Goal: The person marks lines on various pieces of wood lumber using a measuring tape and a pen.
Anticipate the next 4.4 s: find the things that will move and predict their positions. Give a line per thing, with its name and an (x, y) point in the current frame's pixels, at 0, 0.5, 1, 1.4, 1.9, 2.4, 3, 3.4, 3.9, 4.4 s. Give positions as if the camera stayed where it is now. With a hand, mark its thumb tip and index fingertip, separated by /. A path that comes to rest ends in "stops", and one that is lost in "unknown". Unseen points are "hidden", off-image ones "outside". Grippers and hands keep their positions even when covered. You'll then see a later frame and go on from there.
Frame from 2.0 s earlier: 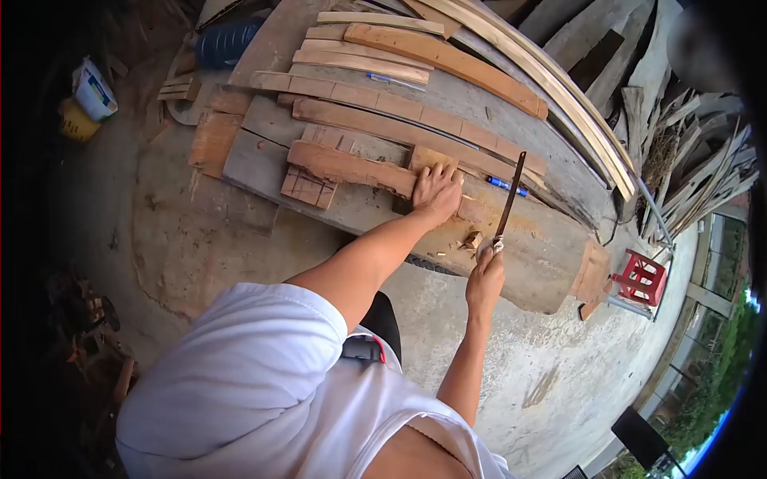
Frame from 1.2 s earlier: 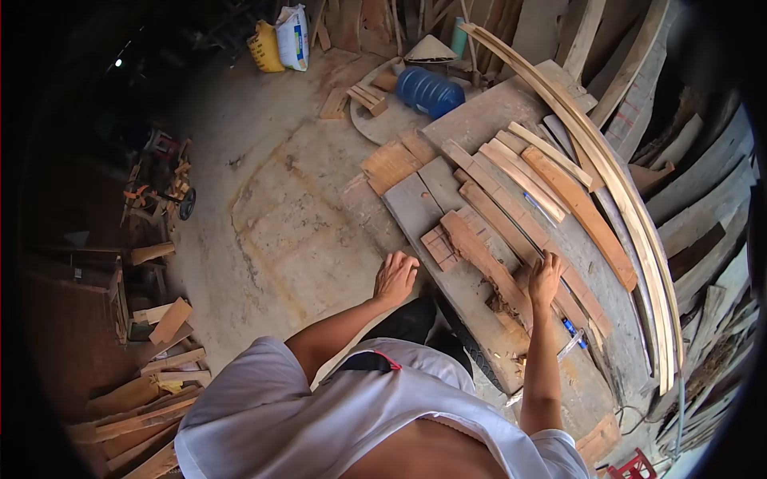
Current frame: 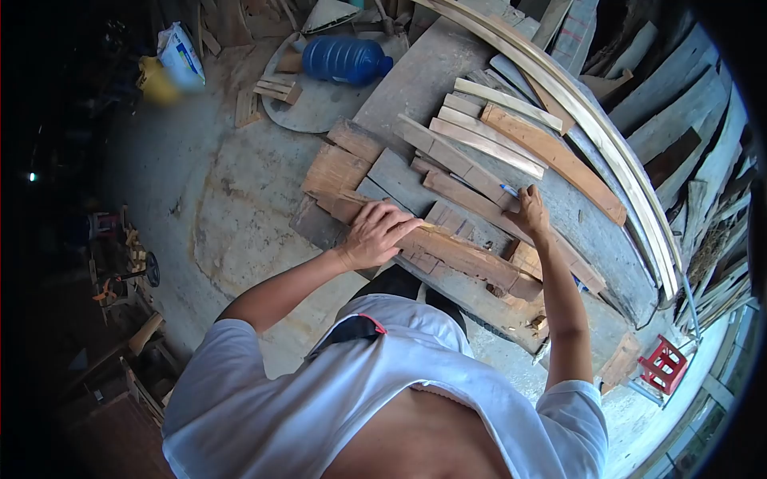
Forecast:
reddish plank with rough bark edge: (441, 245) (496, 147) (488, 162) stops
long curved plank with cross lines: (497, 192) (491, 236) (467, 259) (489, 278) (491, 267) (488, 269) (484, 265) (489, 262) stops
clear ballpoint pen with blue cap: (515, 194) (509, 248) (482, 266) (494, 273) (521, 261) (534, 224) (544, 220) (487, 286) (463, 280) (464, 275)
white measuring tape strip: (503, 212) (503, 212) (503, 212) (503, 212) (503, 212) (516, 211) (519, 205) (473, 264) (447, 259) (448, 257)
left hand: (394, 245)/(419, 221) (462, 149)/(475, 121) (438, 178)/(441, 163) (408, 195)/(400, 190) (402, 193)/(394, 190) (397, 203)/(392, 193) (393, 205)/(390, 195) (380, 195)/(373, 187) (392, 218)/(382, 218) (390, 217)/(380, 218)
right hand: (507, 215)/(518, 195) (519, 253)/(515, 241) (489, 270)/(489, 264) (496, 278)/(503, 273) (522, 267)/(524, 264) (534, 230)/(538, 220) (550, 226)/(551, 221) (494, 284)/(497, 280) (470, 278)/(472, 276) (471, 274)/(473, 273)

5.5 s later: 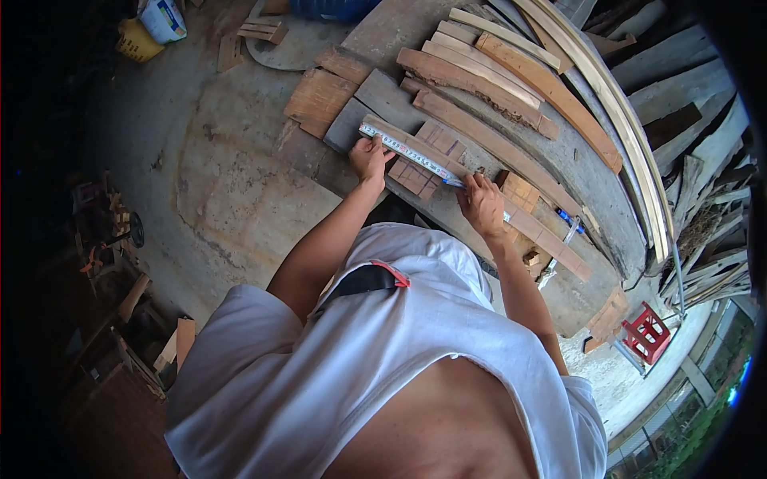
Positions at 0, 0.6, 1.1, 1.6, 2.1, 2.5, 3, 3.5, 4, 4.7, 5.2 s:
clear ballpoint pen with blue cap: (460, 184) (458, 159) (456, 137) (438, 150) (448, 145) (490, 177) (481, 183) (479, 180) (511, 186) (508, 214) (509, 211)
right hand: (460, 190)/(467, 183) (468, 138)/(466, 171) (437, 124)/(422, 135) (423, 142)/(416, 141) (432, 133)/(427, 130) (472, 164)/(468, 168) (462, 170)/(460, 170) (463, 168)/(461, 167) (495, 170)/(491, 168) (494, 201)/(492, 200) (496, 197)/(493, 198)

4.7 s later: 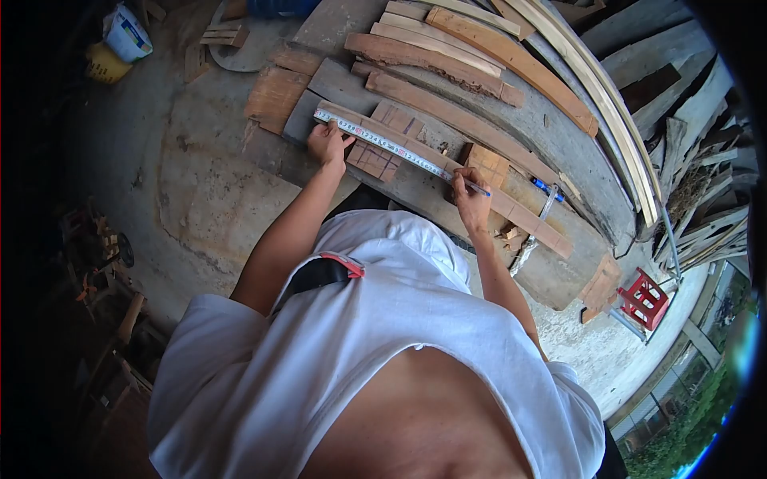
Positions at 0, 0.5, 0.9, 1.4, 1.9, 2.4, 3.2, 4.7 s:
clear ballpoint pen with blue cap: (475, 187) (475, 184) (477, 183) (508, 196) (481, 213) (502, 225) (454, 244) (373, 152)
white measuring tape strip: (395, 148) (396, 149) (396, 149) (397, 150) (402, 153) (420, 174) (329, 174) (342, 169)
left hand: (332, 119)/(340, 126) (333, 119)/(341, 123) (333, 118)/(340, 126) (333, 118)/(340, 126) (333, 118)/(338, 123) (344, 135)/(339, 139) (329, 130)/(325, 126) (358, 122)/(357, 115)
right hand: (458, 175)/(456, 175) (459, 170)/(457, 172) (460, 170)/(459, 173) (500, 177)/(498, 173) (481, 200)/(483, 192) (497, 212)/(495, 207) (445, 226)/(446, 224) (364, 139)/(370, 133)

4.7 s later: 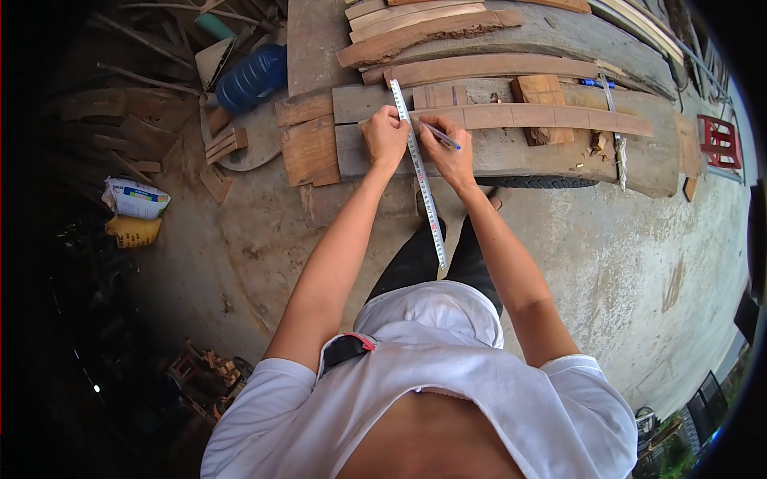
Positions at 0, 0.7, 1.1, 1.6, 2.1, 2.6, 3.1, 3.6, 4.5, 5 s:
clear ballpoint pen with blue cap: (441, 135) (434, 137) (438, 142) (511, 152) (534, 126) (541, 138) (523, 141) (515, 133) (509, 133) (510, 151)
white measuring tape strip: (421, 172) (420, 172) (419, 171) (415, 169) (422, 168) (445, 160) (480, 161) stops
left hand: (405, 120)/(399, 115) (405, 123)/(400, 117) (403, 122)/(399, 117) (400, 124)/(396, 119) (409, 120)/(404, 114) (434, 109)/(430, 102) (474, 110)/(471, 104) stops
right hand: (424, 127)/(425, 120) (418, 130)/(420, 122) (422, 135)/(423, 126) (496, 140)/(499, 123) (526, 129)/(519, 105) (526, 127)/(527, 109) (509, 126)/(506, 119) (504, 119)/(501, 112) (500, 122)/(498, 113) (499, 135)/(498, 126)

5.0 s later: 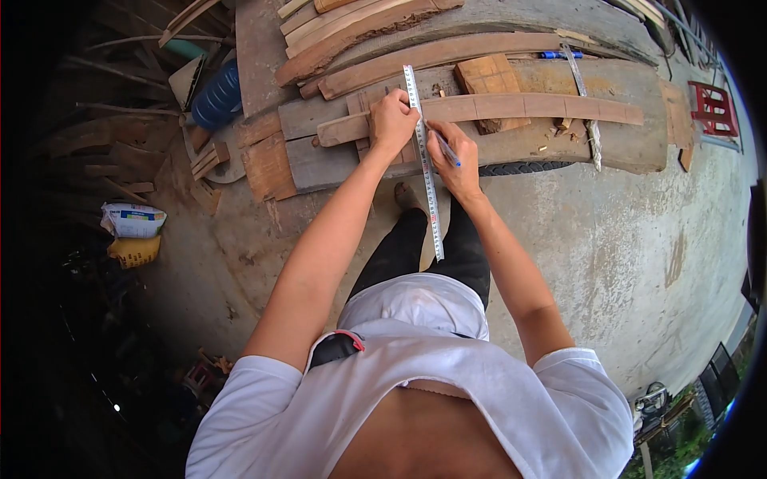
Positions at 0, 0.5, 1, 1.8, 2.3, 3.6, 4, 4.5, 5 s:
clear ballpoint pen with blue cap: (446, 147) (461, 168) (509, 147) (499, 126) (498, 139) (550, 139) (546, 135) (546, 138) (544, 125)
white measuring tape strip: (425, 160) (426, 161) (470, 154) (476, 152) (476, 153) (521, 147) stops
left hand: (412, 110)/(409, 104) (413, 110)/(408, 103) (466, 104)/(462, 101) (466, 101)/(461, 96) (464, 99)/(459, 95) (516, 97)/(513, 93) stops
right hand: (431, 133)/(430, 123) (447, 157)/(447, 150) (501, 133)/(502, 125) (488, 111)/(487, 103) (488, 122)/(488, 114) (545, 122)/(544, 114) (540, 118)/(539, 110) (539, 119)/(539, 111) (538, 109)/(536, 102)

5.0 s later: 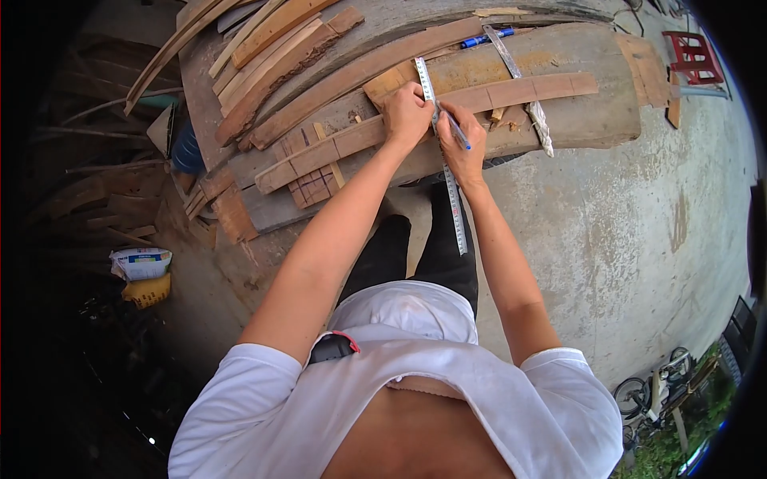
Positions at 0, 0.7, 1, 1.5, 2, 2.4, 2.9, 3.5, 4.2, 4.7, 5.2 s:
clear ballpoint pen with blue cap: (457, 129) (500, 156) (522, 135) (516, 130) (515, 130) (512, 125) (512, 122) (516, 136) (562, 132) (557, 119) (560, 110)
white measuring tape strip: (446, 153) (466, 146) (491, 138) (493, 140) (493, 139) (494, 139) (494, 138) (493, 138) (530, 134) stops
left hand: (427, 102)/(423, 96) (454, 95)/(449, 88) (478, 86)/(473, 82) (479, 91)/(473, 88) (477, 91)/(471, 88) (477, 90)/(471, 88) (477, 90)/(471, 88) (476, 90)/(470, 87) (522, 85)/(517, 77) stops
right hand: (445, 114)/(444, 105) (490, 140)/(492, 129) (511, 117)/(511, 108) (506, 114)/(505, 104) (507, 114)/(505, 105) (504, 111)/(502, 102) (502, 106)/(500, 98) (507, 118)/(505, 110) (557, 114)/(555, 106) (550, 101)/(547, 94) (550, 93)/(545, 87)

